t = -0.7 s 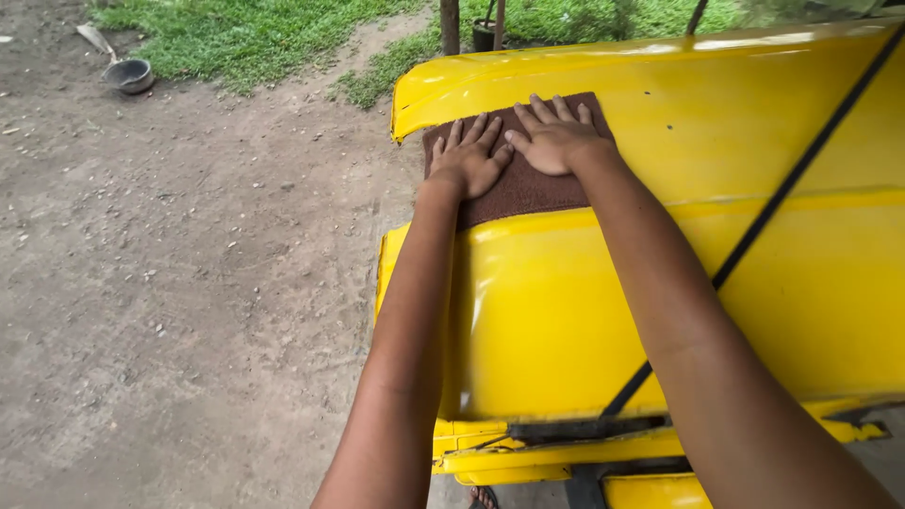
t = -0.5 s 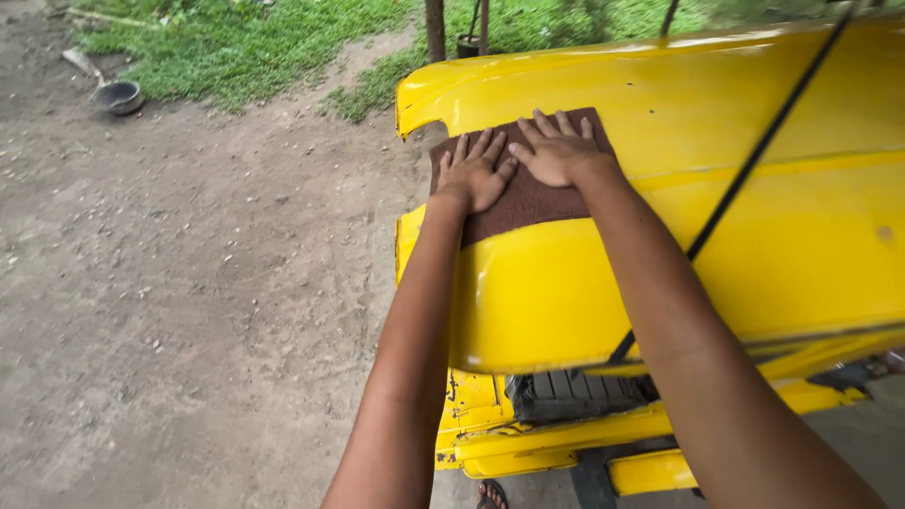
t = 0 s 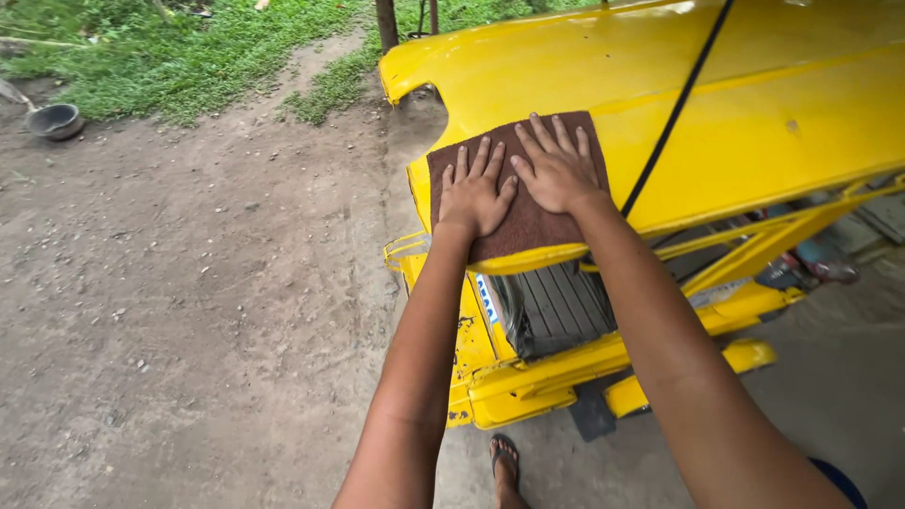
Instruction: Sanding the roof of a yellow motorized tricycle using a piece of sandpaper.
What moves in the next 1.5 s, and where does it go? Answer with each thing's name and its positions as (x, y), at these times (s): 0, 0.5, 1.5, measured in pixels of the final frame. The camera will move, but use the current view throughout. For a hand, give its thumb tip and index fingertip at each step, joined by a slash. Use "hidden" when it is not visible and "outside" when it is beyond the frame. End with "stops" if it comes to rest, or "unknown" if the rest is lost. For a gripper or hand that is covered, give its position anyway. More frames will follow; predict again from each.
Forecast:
brown sandpaper sheet: (519, 187) (526, 193) (536, 110)
left hand: (514, 182)/(500, 143) (525, 189)/(514, 145) (532, 100)/(518, 74)
right hand: (515, 164)/(520, 126) (523, 167)/(533, 130) (530, 86)/(536, 65)

